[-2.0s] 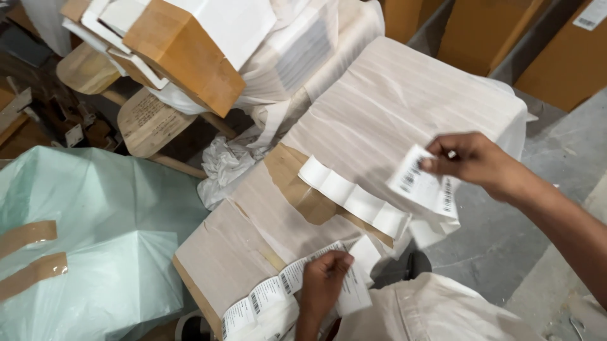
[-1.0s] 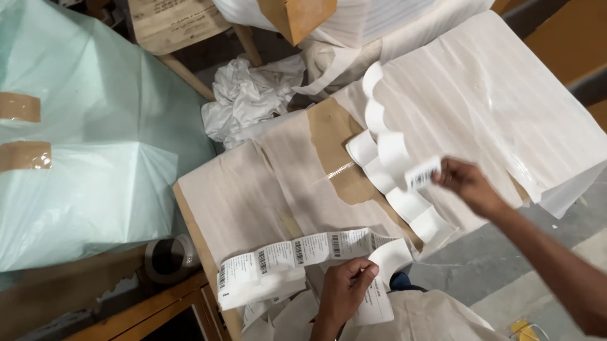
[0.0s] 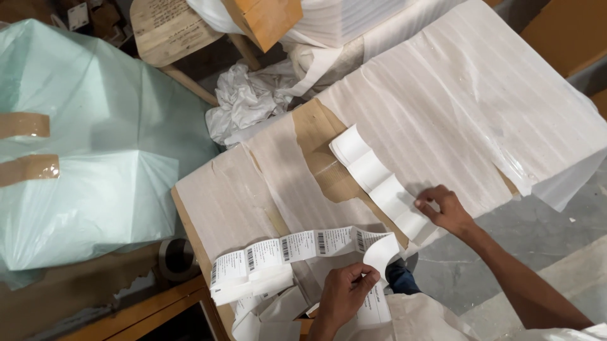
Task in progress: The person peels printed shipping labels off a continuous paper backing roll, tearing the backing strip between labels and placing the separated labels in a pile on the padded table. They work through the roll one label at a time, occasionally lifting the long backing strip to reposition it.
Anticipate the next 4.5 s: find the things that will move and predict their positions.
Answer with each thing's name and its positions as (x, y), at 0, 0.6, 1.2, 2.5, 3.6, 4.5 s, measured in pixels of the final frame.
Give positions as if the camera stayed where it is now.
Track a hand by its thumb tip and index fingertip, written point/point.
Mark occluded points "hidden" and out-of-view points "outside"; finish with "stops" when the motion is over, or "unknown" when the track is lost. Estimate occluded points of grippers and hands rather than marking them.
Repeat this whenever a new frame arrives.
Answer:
long continuous strip of barcode labels: (318, 244) (313, 246) (482, 206) (454, 241) (339, 267) (329, 262)
left hand: (378, 274)/(375, 276) (364, 249)/(362, 247) (425, 260)/(425, 232) (421, 258)/(414, 258) (425, 270)/(421, 264) (414, 272)/(413, 265)
right hand: (415, 209)/(417, 203) (395, 239)/(388, 214) outside outside (434, 264)/(427, 263) (438, 268)/(439, 264)

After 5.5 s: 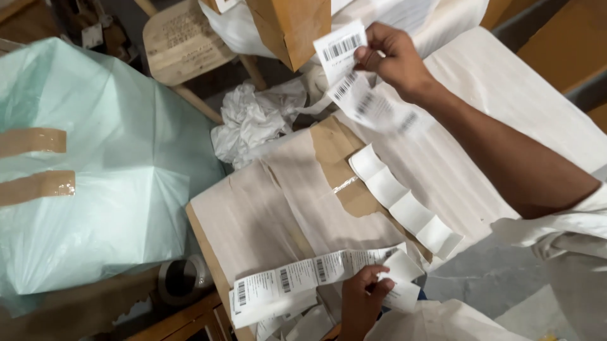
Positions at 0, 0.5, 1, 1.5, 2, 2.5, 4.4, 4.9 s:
long continuous strip of barcode labels: (322, 270) (334, 266) (339, 266) (333, 277) (332, 277) (492, 234) (508, 250) (383, 283)
short strip of barcode labels: (358, 93) (400, 199) (396, 201) (388, 195) (400, 195) stops
left hand: (391, 281)/(388, 273) (408, 269)/(395, 241) (414, 277)/(403, 250) (405, 285)/(398, 265) (404, 260)/(388, 236) (437, 278)/(438, 263) (462, 283)/(459, 283) (480, 292)/(473, 282)
right hand: (358, 54)/(360, 55) (440, 220)/(437, 215) (446, 241)/(437, 225) (424, 226)/(403, 193) (407, 267)/(400, 249) (598, 133)/(606, 129) unknown

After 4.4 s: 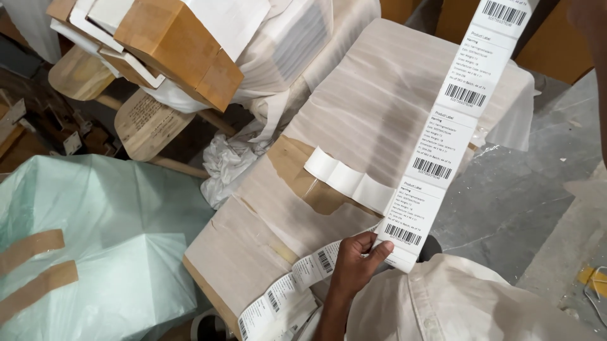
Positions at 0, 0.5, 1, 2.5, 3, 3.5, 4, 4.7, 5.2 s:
long continuous strip of barcode labels: (417, 204) (323, 267) (328, 268) (329, 263) (309, 274) (299, 271) (303, 267) (307, 257) (302, 273)
short strip of barcode labels: hidden hidden hidden hidden (431, 245) (353, 166) (277, 107) (363, 193) (359, 198)
left hand: (390, 244)/(393, 246) (401, 246)/(399, 241) (402, 243)/(397, 239) (402, 242)/(397, 239) (380, 254)/(376, 248) (358, 265)/(353, 260) (350, 268)/(347, 264) (368, 265)/(362, 258) (358, 263)/(353, 257)

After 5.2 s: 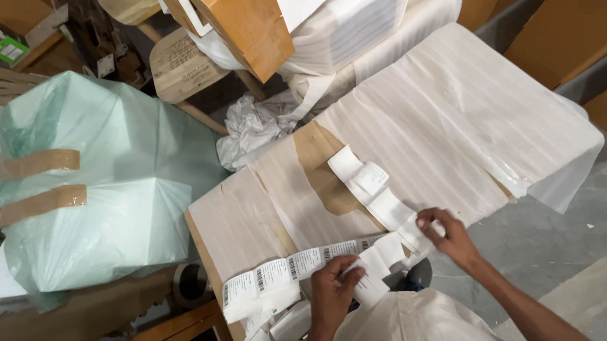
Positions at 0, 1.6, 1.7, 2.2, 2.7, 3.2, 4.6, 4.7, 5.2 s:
long continuous strip of barcode labels: (308, 262) (433, 220) (438, 222) (453, 230) (334, 263) (323, 261) (341, 264) (341, 265) (317, 264)
short strip of barcode labels: (384, 202) (385, 186) stops
left hand: (367, 272)/(363, 263) (403, 263)/(406, 252) (404, 259)/(410, 248) (413, 258)/(412, 265) (429, 256)/(425, 260) (443, 246)/(432, 250) (440, 263)/(432, 263) (440, 265)/(433, 264) (387, 255)/(382, 251)

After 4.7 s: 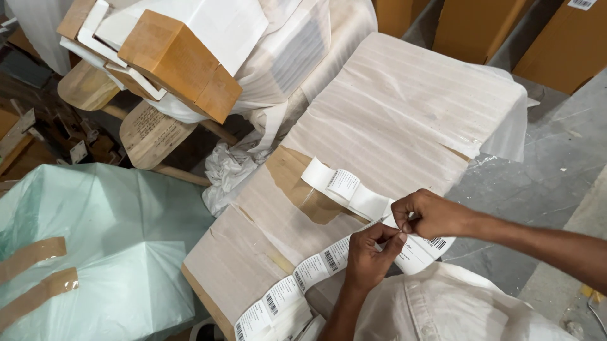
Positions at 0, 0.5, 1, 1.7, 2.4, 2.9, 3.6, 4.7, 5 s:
long continuous strip of barcode labels: (321, 265) (302, 274) (300, 269) (312, 269) (298, 274) (296, 266) (296, 267) (308, 267) (295, 259)
short strip of barcode labels: hidden (411, 217) (316, 160) (361, 189) (360, 190) (359, 174) (351, 172) (334, 176) (329, 174)
left hand: (403, 235)/(399, 237) (362, 245)/(358, 243) (368, 259)/(355, 242) (371, 223)/(352, 198) (332, 201)/(306, 195) (325, 208)/(305, 196) (319, 194)/(294, 191) (343, 199)/(321, 200) (329, 209)/(316, 208)
right hand: (416, 227)/(410, 227) (404, 210)/(409, 206) (286, 122)/(296, 124) (416, 205)/(414, 206) (402, 224)/(400, 220) (391, 225)/(400, 219) (380, 217)/(389, 172) (375, 213)/(372, 180) (361, 211)/(364, 191)

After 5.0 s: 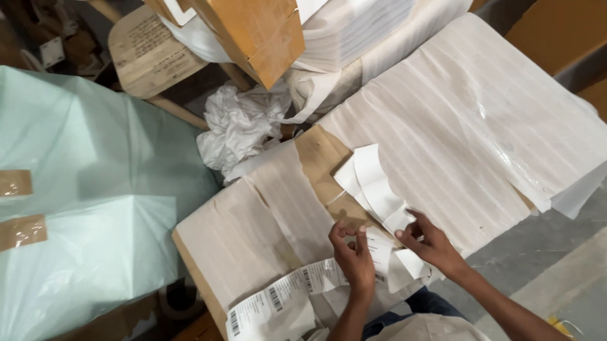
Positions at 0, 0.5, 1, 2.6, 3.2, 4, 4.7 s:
long continuous strip of barcode labels: (313, 278) (325, 276) (328, 286) (464, 257) (346, 332) (353, 332) (353, 323)
short strip of barcode labels: (382, 196) (399, 214) stops
left hand: (365, 228)/(346, 221) (370, 296)/(350, 272) (366, 336)/(343, 298) (434, 306)/(435, 301) (452, 313)/(446, 304) (465, 322)/(456, 318) (465, 326)/(455, 316)
right hand: (399, 238)/(405, 212) (375, 300)/(372, 294) (372, 335)/(366, 323) unknown

